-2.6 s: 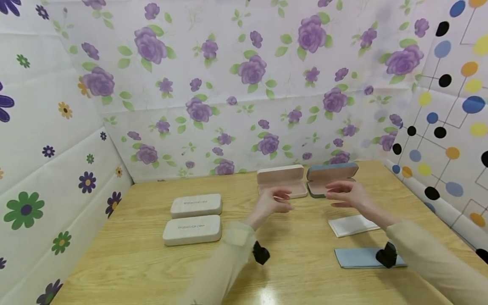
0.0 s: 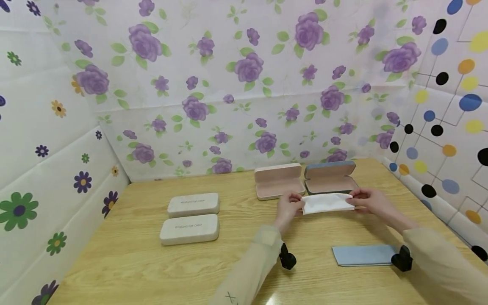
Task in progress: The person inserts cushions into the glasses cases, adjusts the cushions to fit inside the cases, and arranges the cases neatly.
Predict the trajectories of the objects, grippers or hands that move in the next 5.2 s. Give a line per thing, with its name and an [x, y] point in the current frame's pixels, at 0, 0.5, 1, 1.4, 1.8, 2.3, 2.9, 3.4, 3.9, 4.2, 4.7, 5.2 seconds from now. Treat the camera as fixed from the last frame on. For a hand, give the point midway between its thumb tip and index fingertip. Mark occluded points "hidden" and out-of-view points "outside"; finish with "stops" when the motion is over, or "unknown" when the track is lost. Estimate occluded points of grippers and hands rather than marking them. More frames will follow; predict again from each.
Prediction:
white cloth cushion: [328, 203] [298, 195] [283, 188] [279, 187] [279, 186] [280, 185] [281, 187] [281, 189] [281, 189] [282, 189] [279, 191] [275, 193]
left hand: [299, 199] [272, 192] [265, 189] [260, 187] [259, 186] [258, 186] [257, 186] [256, 188] [254, 189] [256, 191] [253, 193] [249, 194]
right hand: [342, 198] [314, 190] [298, 183] [295, 182] [294, 180] [293, 181] [293, 182] [293, 182] [297, 180] [298, 180] [296, 183] [294, 185]

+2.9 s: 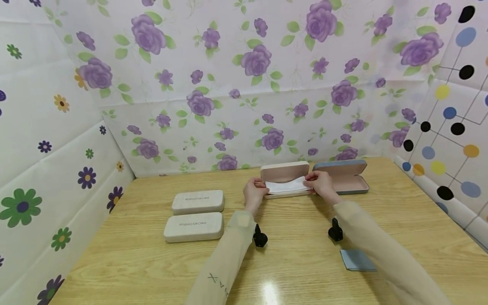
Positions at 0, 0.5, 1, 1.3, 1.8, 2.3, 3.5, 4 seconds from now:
white cloth cushion: [287, 186] [288, 188] [288, 188] [288, 188] [286, 190] [281, 192] [274, 198] [274, 198]
white glasses case: [285, 179] [285, 179] [285, 180] [286, 181] [283, 182] [280, 184] [273, 190] [273, 190]
left hand: [263, 184] [262, 186] [260, 188] [262, 189] [259, 191] [254, 193] [241, 181] [243, 178]

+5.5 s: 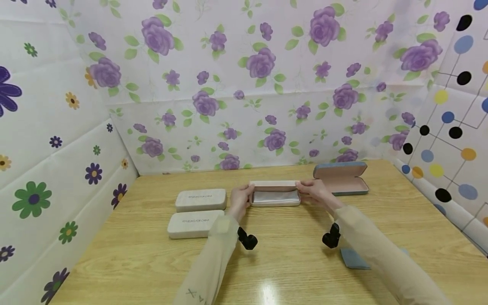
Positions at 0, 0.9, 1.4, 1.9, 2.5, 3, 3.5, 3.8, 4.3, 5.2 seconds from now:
left hand: [249, 183] [251, 189] [252, 191] [251, 192] [251, 197] [245, 197] [244, 197] [247, 197] [292, 200] [338, 240]
right hand: [294, 182] [294, 187] [294, 188] [294, 189] [293, 194] [287, 193] [286, 193] [294, 192] [324, 195] [391, 235]

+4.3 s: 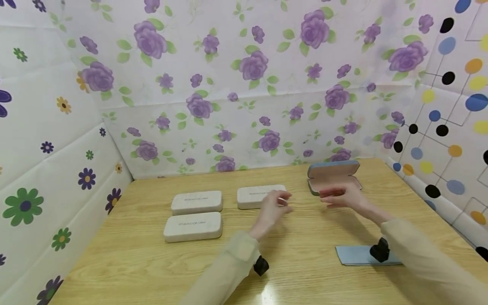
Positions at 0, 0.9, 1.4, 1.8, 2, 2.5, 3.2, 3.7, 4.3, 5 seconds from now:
light blue cloth cushion: [364, 256] [364, 256] [377, 250] [377, 249] [374, 243] [362, 217] [338, 185] stops
left hand: [287, 200] [332, 238] [335, 246] [337, 247] [337, 240] [328, 213] [311, 185] stops
right hand: [318, 194] [384, 231] [388, 241] [389, 241] [389, 237] [377, 212] [354, 181] [351, 177] stops

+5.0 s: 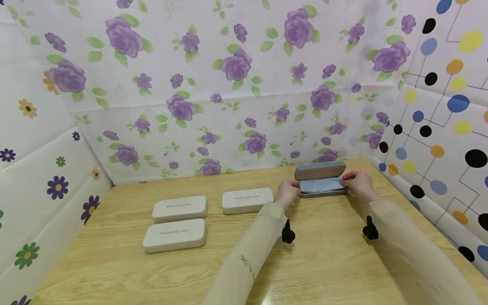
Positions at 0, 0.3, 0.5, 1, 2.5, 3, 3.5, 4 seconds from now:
left hand: [296, 185] [293, 183] [290, 175] [293, 169] [292, 172] [292, 177] [294, 183] [293, 184]
right hand: [337, 180] [339, 177] [341, 167] [340, 164] [337, 172] [337, 174] [338, 180] [337, 180]

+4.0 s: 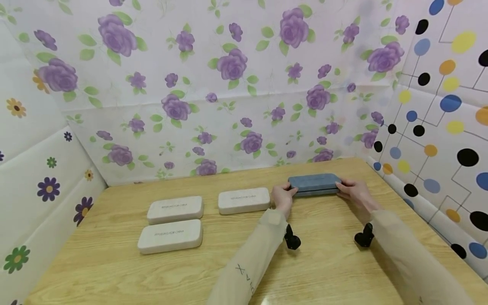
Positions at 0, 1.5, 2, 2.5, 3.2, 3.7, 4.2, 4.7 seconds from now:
blue glasses case: [315, 185] [314, 187] [317, 192] [317, 196] [316, 203] [305, 217] [277, 226] [251, 231]
left hand: [289, 184] [289, 188] [291, 192] [291, 194] [289, 204] [276, 217] [246, 226] [221, 232]
right hand: [333, 180] [332, 184] [335, 187] [337, 190] [335, 196] [326, 211] [299, 220] [275, 224]

